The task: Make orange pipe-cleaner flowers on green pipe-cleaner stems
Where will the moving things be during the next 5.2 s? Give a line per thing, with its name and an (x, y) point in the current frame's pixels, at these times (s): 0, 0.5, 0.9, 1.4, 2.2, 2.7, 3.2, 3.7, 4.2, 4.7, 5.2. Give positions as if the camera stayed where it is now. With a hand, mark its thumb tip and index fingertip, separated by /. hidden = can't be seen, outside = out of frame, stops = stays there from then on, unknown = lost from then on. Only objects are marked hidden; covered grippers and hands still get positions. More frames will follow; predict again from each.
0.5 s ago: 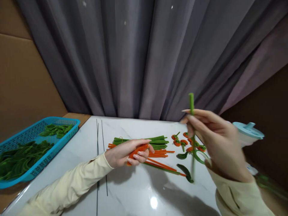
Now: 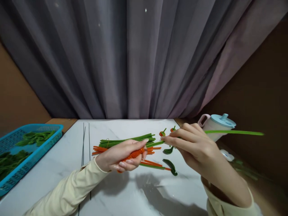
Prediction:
orange pipe-cleaner coil: (134, 154) (134, 159) (133, 161) (139, 156) (139, 155) (138, 156) (142, 159) (140, 163) (144, 156) (142, 160) (142, 151)
green pipe cleaner: (205, 133) (168, 137) (168, 140) (166, 140) (171, 146) (158, 146) (152, 144) (150, 146) (153, 145) (154, 147) (156, 144)
left hand: (147, 138)/(144, 156) (148, 142)/(143, 165) (149, 145)/(143, 165) (148, 144)/(140, 163) (147, 142)/(143, 162) (148, 145)/(142, 162) (144, 137)/(156, 162) (147, 154)/(153, 164) (145, 173)/(148, 166) (147, 174)/(142, 170) (146, 143)/(140, 157)
right hand: (177, 139)/(163, 141) (156, 146)/(148, 150) (158, 144)/(152, 153) (162, 141)/(156, 149) (156, 146)/(152, 154) (155, 145)/(153, 153) (155, 141)/(150, 147) (154, 143)/(146, 148) (157, 141)/(149, 146) (156, 145)/(147, 151) (160, 145)/(150, 135)

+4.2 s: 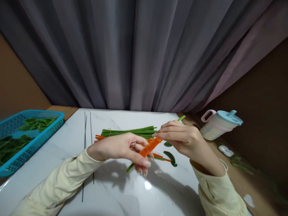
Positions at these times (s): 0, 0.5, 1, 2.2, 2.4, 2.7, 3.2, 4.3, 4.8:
orange pipe-cleaner coil: (149, 148) (148, 152) (148, 143) (131, 130) (128, 128) (129, 129) (129, 127) (138, 123) (137, 121)
green pipe cleaner: (160, 138) (161, 139) (163, 136) (152, 136) (149, 134) (147, 134) (146, 129) (154, 116) (154, 115)
left hand: (152, 165)/(153, 158) (154, 166)/(148, 161) (152, 135)/(145, 148) (138, 123)/(127, 132) (135, 121)/(123, 131) (135, 121)/(124, 133) (134, 118)/(127, 132) (143, 121)/(145, 123) (141, 118)/(143, 119)
right hand: (164, 134)/(155, 139) (163, 138)/(153, 143) (166, 137)/(156, 127) (140, 164)/(147, 169) (138, 156)/(146, 167) (135, 153)/(141, 165) (138, 147)/(139, 156) (157, 137)/(152, 139) (154, 141)/(148, 137)

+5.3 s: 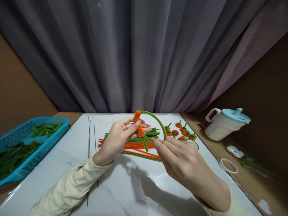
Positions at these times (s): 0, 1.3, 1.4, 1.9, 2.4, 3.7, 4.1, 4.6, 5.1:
green pipe cleaner: (158, 120) (157, 124) (157, 124) (157, 120) (152, 119) (150, 117) (149, 115) (148, 119) (151, 119)
left hand: (141, 121)/(143, 121) (145, 124)/(148, 125) (145, 124)/(149, 125) (144, 122)/(151, 127) (141, 116)/(150, 124) (142, 120)/(151, 129) (140, 119)/(147, 130) (140, 118)/(146, 128) (141, 125)/(151, 125)
right hand: (160, 147)/(153, 144) (151, 149)/(149, 156) (151, 148)/(150, 153) (153, 142)/(149, 143) (149, 140)/(144, 137) (149, 138)/(145, 142) (150, 138)/(141, 129) (148, 140)/(142, 141) (149, 139)/(146, 145)

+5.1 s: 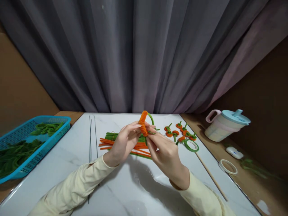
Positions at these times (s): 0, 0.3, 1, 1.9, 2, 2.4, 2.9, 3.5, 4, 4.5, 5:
orange pipe-cleaner coil: (143, 124) (143, 124) (145, 123) (145, 124) (146, 124) (144, 123) (152, 135) (146, 142) (146, 155) (144, 201) outside
green pipe cleaner: (152, 119) (152, 119) (153, 120) (151, 120) (152, 120) (152, 119) (149, 137) (133, 158) (132, 175) (137, 188) outside
left hand: (141, 125)/(151, 125) (140, 124)/(150, 127) (143, 124)/(152, 128) (142, 126)/(152, 133) (142, 126)/(151, 133) (141, 125)/(151, 130) (151, 140)/(152, 151) (148, 145)/(148, 157) (150, 163)/(151, 169) (147, 214)/outside outside
right hand: (149, 138)/(146, 145) (149, 139)/(146, 147) (151, 139)/(146, 138) (150, 139)/(146, 144) (150, 138)/(145, 143) (149, 138)/(143, 139) (161, 142)/(149, 140) (155, 150)/(147, 150) (152, 161)/(146, 161) (155, 210)/(145, 210) outside

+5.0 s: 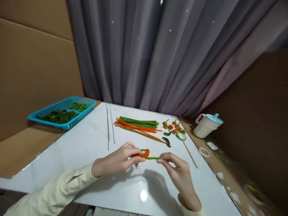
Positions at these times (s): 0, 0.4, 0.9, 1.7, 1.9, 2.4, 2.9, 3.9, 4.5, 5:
orange pipe-cleaner coil: (143, 154) (150, 164) (148, 161) (157, 172) (160, 169) (151, 164) (142, 168) (143, 158) (143, 158) (141, 161)
green pipe cleaner: (152, 158) (150, 171) (141, 168) (149, 171) (152, 166) (146, 168) (148, 172) (133, 158) (133, 158) (146, 164)
left hand: (145, 158)/(144, 164) (149, 169)/(152, 164) (142, 151)/(139, 162) (146, 159)/(138, 175) (146, 160)/(140, 175) (143, 164)/(148, 159) (140, 173)/(141, 179) unknown
right hand: (160, 158)/(161, 160) (162, 168)/(157, 168) (159, 170)/(158, 168) (155, 169)/(150, 167) (155, 166)/(151, 165) (154, 169)/(153, 168) (151, 172)/(146, 173) (154, 164)/(149, 164) (152, 164)/(147, 163) (151, 168)/(144, 165)

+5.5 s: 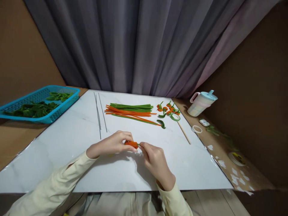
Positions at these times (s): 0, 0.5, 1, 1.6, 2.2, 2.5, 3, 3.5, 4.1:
orange pipe-cleaner coil: (131, 144) (134, 148) (137, 138) (138, 144) (140, 144) (133, 147) (135, 157) (134, 155) (134, 151)
green pipe cleaner: (139, 145) (137, 145) (140, 144) (143, 150) (146, 149) (140, 146) (141, 150) (142, 149) (144, 148)
left hand: (136, 148)/(134, 150) (138, 141)/(129, 150) (138, 139)/(138, 146) (134, 146)/(135, 149) (137, 148)/(136, 149) (140, 147)/(135, 156) (139, 148)/(130, 156) (138, 148)/(129, 154) (137, 145)/(130, 153)
right hand: (143, 148)/(138, 149) (144, 147)/(139, 152) (143, 147)/(140, 151) (148, 148)/(146, 156) (141, 154)/(140, 148) (147, 149)/(142, 153) (154, 148)/(146, 152) (157, 147)/(149, 153) (159, 147)/(152, 152)

